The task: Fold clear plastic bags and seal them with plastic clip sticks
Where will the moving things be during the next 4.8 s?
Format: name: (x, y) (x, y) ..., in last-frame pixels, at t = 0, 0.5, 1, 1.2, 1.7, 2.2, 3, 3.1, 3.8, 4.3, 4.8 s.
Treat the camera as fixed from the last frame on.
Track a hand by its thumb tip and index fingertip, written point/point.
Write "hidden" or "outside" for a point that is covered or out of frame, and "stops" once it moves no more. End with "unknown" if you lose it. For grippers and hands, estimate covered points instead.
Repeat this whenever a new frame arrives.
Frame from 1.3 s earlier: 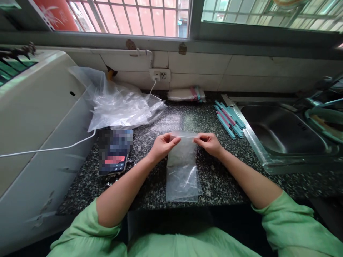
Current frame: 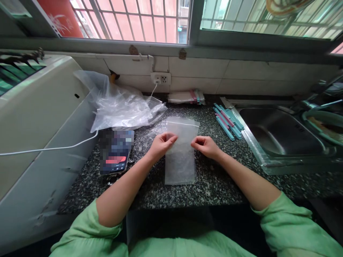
small clear zip bag: (181, 151) (194, 135) (198, 139) (194, 141) (183, 145) (185, 141) (182, 144) (182, 146) (184, 149) (183, 152) (182, 152)
teal clip stick: hidden hidden hidden hidden hidden hidden (225, 123) (224, 123) (189, 133) (181, 138) (182, 140)
left hand: (179, 137)/(177, 139) (196, 162)/(197, 138) (186, 150)/(183, 155) (189, 159)/(184, 164) (179, 136)/(181, 140) (183, 141)/(183, 141) (178, 138)/(179, 139) (179, 139)/(179, 140) (180, 142)/(180, 145) (179, 144)/(177, 146) (183, 141)/(176, 147)
right hand: (190, 144)/(192, 148) (187, 147)/(186, 146) (208, 135)/(201, 138) (207, 130)/(204, 135) (191, 142)/(193, 146) (210, 126)/(210, 129) (226, 133)/(229, 135) (225, 131)/(228, 134) (201, 139)/(201, 139) (194, 144)/(193, 141) (191, 147)/(192, 144)

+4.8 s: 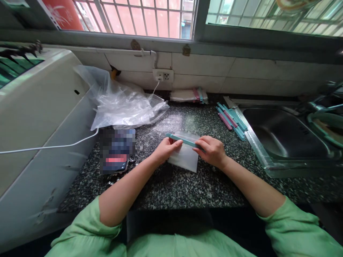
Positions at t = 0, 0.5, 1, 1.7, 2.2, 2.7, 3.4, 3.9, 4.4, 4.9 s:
small clear zip bag: (184, 153) (179, 148) (180, 150) (181, 150) (181, 150) (182, 150) (181, 151) (181, 150) (180, 148) (179, 148)
teal clip stick: (184, 141) (185, 139) (184, 140) (185, 139) (184, 139) (185, 138) (187, 136) (190, 136) (195, 136) (202, 136)
left hand: (185, 141)/(178, 148) (173, 133)/(177, 134) (174, 130)/(171, 142) (174, 130)/(172, 141) (172, 129)/(170, 141) (171, 129)/(170, 140) (170, 128)/(170, 139) (169, 128)/(171, 138) (167, 127)/(168, 138) (166, 126)/(168, 135)
right hand: (193, 148)/(194, 144) (196, 145)/(195, 143) (195, 145)/(196, 143) (196, 143)/(196, 141) (196, 143)/(195, 141) (198, 143)/(196, 140) (201, 142)/(199, 138) (204, 141)/(202, 137) (207, 139)/(206, 136) (209, 138)/(209, 135)

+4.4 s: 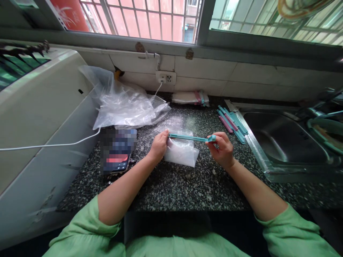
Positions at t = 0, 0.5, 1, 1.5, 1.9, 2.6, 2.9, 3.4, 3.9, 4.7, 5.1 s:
teal clip stick: (196, 138) (203, 138) (208, 136) (207, 134) (206, 134) (204, 134) (207, 138) (208, 143) (219, 136) (206, 141) (205, 142)
left hand: (169, 129)/(169, 139) (168, 128)/(170, 136) (165, 127)/(168, 135) (164, 125)/(167, 134) (162, 125)/(165, 132) (162, 124)/(164, 133) (163, 126)/(166, 135) (166, 127)/(166, 138) (176, 134)/(175, 135) (180, 137)/(178, 136) (180, 138)/(176, 138)
right hand: (208, 142)/(207, 139) (210, 141)/(210, 138) (214, 139)/(214, 136) (215, 136)/(215, 133) (215, 135)/(215, 132) (213, 135)/(212, 133) (207, 140)/(209, 135) (203, 144)/(204, 141) (213, 136)/(214, 134) (203, 141)/(203, 140) (201, 143)/(201, 142)

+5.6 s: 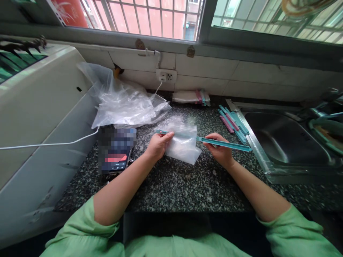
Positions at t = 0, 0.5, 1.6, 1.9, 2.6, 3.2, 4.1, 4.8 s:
small clear zip bag: (183, 145) (185, 145) (187, 149) (186, 149) (186, 145) (187, 145) (189, 148) (203, 134)
teal clip stick: (201, 139) (201, 139) (185, 138) (185, 139) (186, 137) (188, 139) (191, 142) (206, 124)
left hand: (176, 133)/(171, 136) (178, 136)/(174, 139) (181, 140)/(178, 141) (182, 140)/(176, 145) (179, 140)/(178, 136) (179, 136)/(175, 140) (183, 140)/(180, 143) (187, 149)/(185, 152)
right hand: (203, 142)/(205, 140) (206, 141)/(205, 140) (201, 145)/(198, 141) (200, 145)/(197, 140) (200, 143)/(198, 140) (200, 145)/(202, 133) (198, 147)/(199, 148) (217, 134)/(215, 134)

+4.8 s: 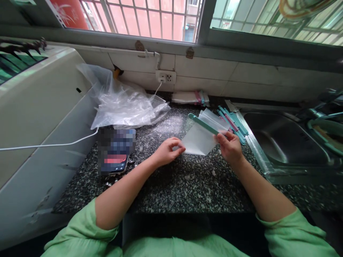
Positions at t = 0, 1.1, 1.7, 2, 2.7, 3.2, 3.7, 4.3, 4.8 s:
small clear zip bag: (203, 134) (182, 157) (181, 150) (180, 148) (184, 151) (194, 121) (196, 98) (192, 96) (191, 95)
teal clip stick: (205, 125) (181, 135) (177, 131) (175, 130) (185, 131) (200, 108) (211, 96) (205, 98) (206, 97)
left hand: (187, 150)/(184, 153) (180, 138)/(178, 138) (175, 134)/(173, 133) (174, 133)/(171, 133) (185, 141)/(181, 141) (184, 128)/(181, 126) (187, 110)/(185, 112) (181, 97)/(181, 103) (184, 109)/(186, 110)
right hand: (217, 134)/(214, 135) (193, 152)/(194, 155) (193, 156)/(194, 159) (194, 152)/(195, 154) (199, 136)/(199, 133) (209, 119)/(210, 117) (212, 108)/(213, 109) (206, 101)/(207, 105) (199, 105)/(200, 109)

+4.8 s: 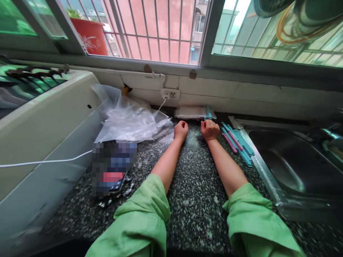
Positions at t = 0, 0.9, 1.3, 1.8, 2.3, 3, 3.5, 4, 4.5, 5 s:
large clear zip bag: (114, 104) (121, 111) (131, 111) (183, 166) (183, 157) (187, 159) (189, 167) (183, 196) (187, 201) (187, 196)
left hand: (186, 125)/(189, 126) (120, 104)/(123, 106) (126, 82)/(127, 88) (176, 142)/(173, 144) (155, 141)/(154, 146) (152, 143)/(154, 141) (159, 172)/(160, 163) (143, 211)/(154, 207) (146, 218)/(159, 216) (161, 209)/(165, 206)
right hand: (202, 121)/(203, 125) (140, 125)/(141, 127) (156, 114)/(158, 109) (209, 159)/(209, 156) (213, 153)/(211, 154) (226, 149)/(223, 150) (220, 151)/(218, 147) (212, 168)/(206, 166) (211, 167)/(210, 170) (204, 162)/(205, 163)

